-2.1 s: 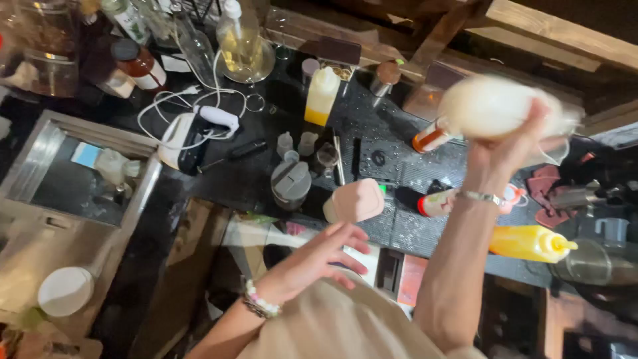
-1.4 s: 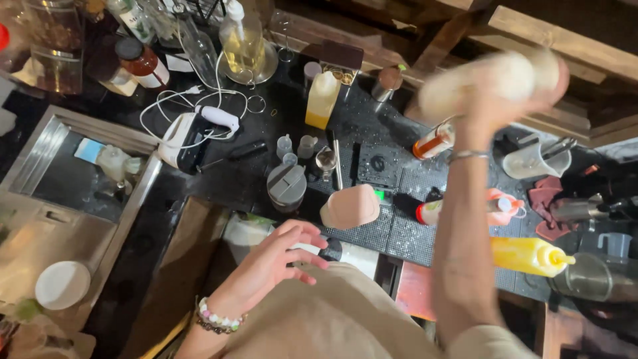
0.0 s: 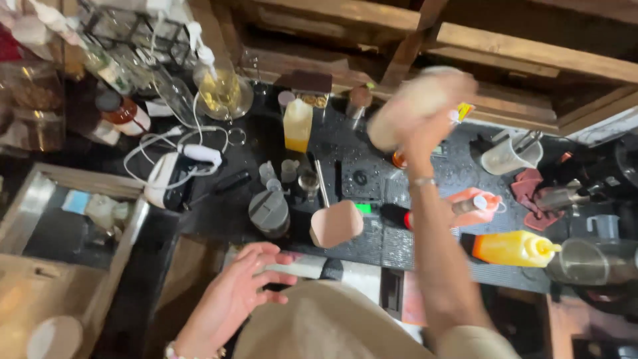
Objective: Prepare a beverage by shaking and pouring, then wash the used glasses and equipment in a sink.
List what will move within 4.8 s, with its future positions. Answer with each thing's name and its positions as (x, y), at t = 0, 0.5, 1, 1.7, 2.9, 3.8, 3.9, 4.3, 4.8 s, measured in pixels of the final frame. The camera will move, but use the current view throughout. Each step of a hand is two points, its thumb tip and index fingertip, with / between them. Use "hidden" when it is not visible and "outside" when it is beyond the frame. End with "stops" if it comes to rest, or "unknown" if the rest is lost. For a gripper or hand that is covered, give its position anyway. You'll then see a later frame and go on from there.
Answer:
translucent plastic shaker cup: (399, 118) (396, 114) (444, 232) (277, 246) (407, 158) (385, 216) (447, 171) (462, 167) (419, 141)
frosted domed shaker lid: (444, 88) (441, 85) (552, 236) (333, 231) (442, 157) (392, 165) (473, 141) (485, 152) (450, 120)
left hand: (251, 254)/(276, 252) (280, 243)/(301, 244) (382, 226)/(355, 174) (274, 269)/(261, 225) (254, 238)/(286, 242) (366, 236)/(355, 201) (368, 242)/(359, 210) (288, 228)/(297, 219) (280, 226)/(291, 219)
right hand: (436, 97)/(466, 94) (383, 109)/(439, 76) (371, 252)/(380, 197) (356, 229)/(370, 218) (381, 164)/(460, 136) (417, 175)/(405, 159) (474, 152)/(461, 135) (505, 155)/(471, 135) (407, 146)/(482, 116)

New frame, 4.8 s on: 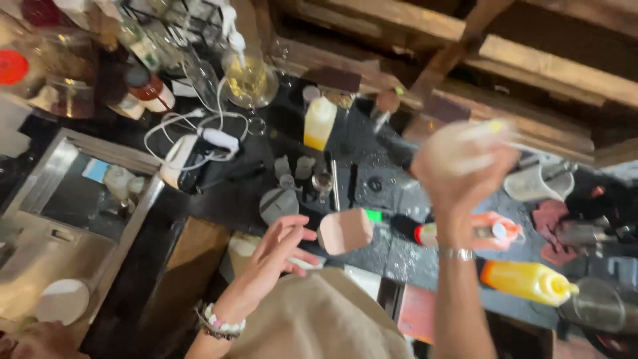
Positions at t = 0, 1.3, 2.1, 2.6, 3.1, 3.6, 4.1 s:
translucent plastic shaker cup: (449, 160) (353, 231) (382, 239) (397, 240) (408, 234) (389, 229) (360, 220)
frosted domed shaker lid: (485, 142) (393, 214) (428, 225) (482, 239) (507, 217) (458, 206) (401, 238)
left hand: (295, 231)/(305, 223) (384, 269)/(367, 192) (405, 282)/(398, 205) (413, 289)/(412, 203) (405, 281)/(407, 197) (394, 267)/(384, 195) (377, 252)/(351, 186)
right hand: (434, 163)/(522, 142) (395, 224)/(409, 186) (415, 231)/(429, 198) (469, 252)/(476, 208) (553, 224)/(514, 189) (492, 193)/(462, 176) (424, 230)/(408, 217)

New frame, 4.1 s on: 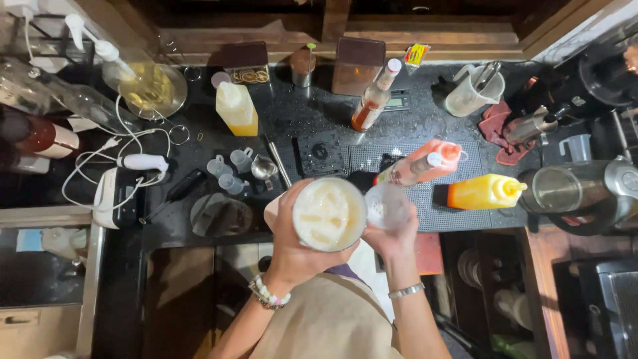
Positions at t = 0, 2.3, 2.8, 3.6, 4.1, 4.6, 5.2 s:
translucent plastic shaker cup: (327, 214) hidden hidden (202, 277) (194, 273) (170, 312) (124, 220)
frosted domed shaker lid: (385, 206) hidden hidden hidden (253, 213) hidden hidden
clear drinking glass: hidden hidden hidden (278, 226) (305, 229) (357, 217) (322, 199)
right hand: (406, 193)/(387, 182) (332, 252)/(320, 250) (222, 174)/(212, 169) (273, 254)/(282, 222) (282, 262)/(290, 227) (298, 268)/(337, 210) (261, 241)/(299, 187)

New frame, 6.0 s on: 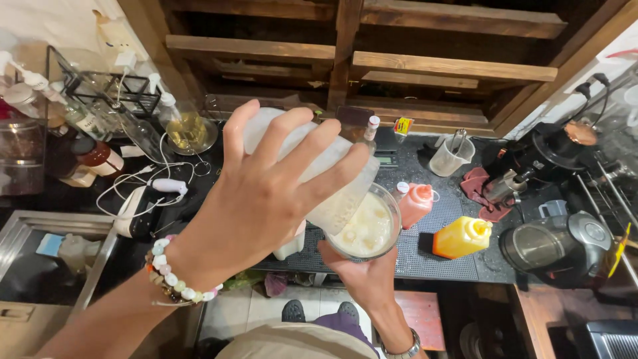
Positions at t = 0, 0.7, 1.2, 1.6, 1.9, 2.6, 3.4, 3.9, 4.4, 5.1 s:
translucent plastic shaker cup: (311, 168) (333, 146) (359, 119) (371, 120) (375, 126) (169, 300) hidden hidden hidden hidden
clear drinking glass: (363, 224) (364, 220) (362, 217) (365, 217) (367, 218) (324, 226) outside outside hidden hidden
left hand: (311, 185)/(362, 148) (335, 161)/(389, 153) (344, 147)/(375, 153) (354, 145)/(380, 156) (353, 151)/(379, 154) (239, 324)/(17, 320) unknown
right hand: (320, 246)/(353, 207) (324, 242)/(344, 213) (327, 240)/(342, 214) (328, 239)/(344, 212) (330, 242)/(346, 213) (299, 278)/(291, 253) outside unknown

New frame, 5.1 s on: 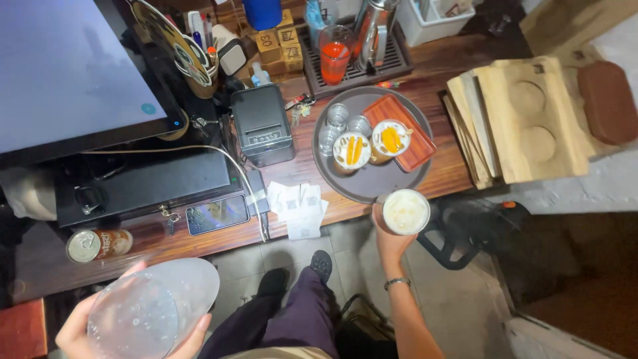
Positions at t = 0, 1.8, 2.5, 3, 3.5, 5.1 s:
translucent plastic shaker cup: (152, 311) outside outside outside outside outside
left hand: (204, 306)/(102, 289) outside outside outside outside outside

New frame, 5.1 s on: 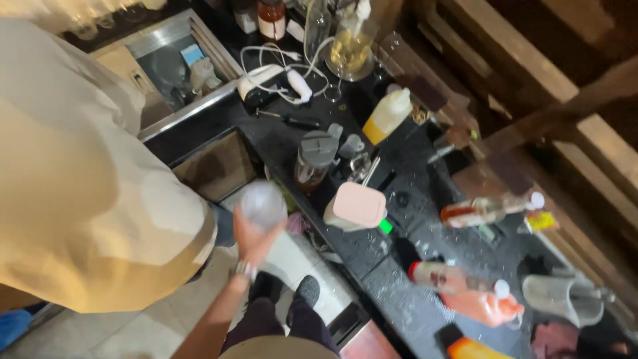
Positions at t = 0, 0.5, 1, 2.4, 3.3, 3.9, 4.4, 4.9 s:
translucent plastic shaker cup: (262, 209) outside outside outside outside outside outside outside
frosted domed shaker lid: (263, 201) outside outside outside outside outside outside outside
left hand: (282, 218)/(243, 198) outside outside outside outside outside outside outside

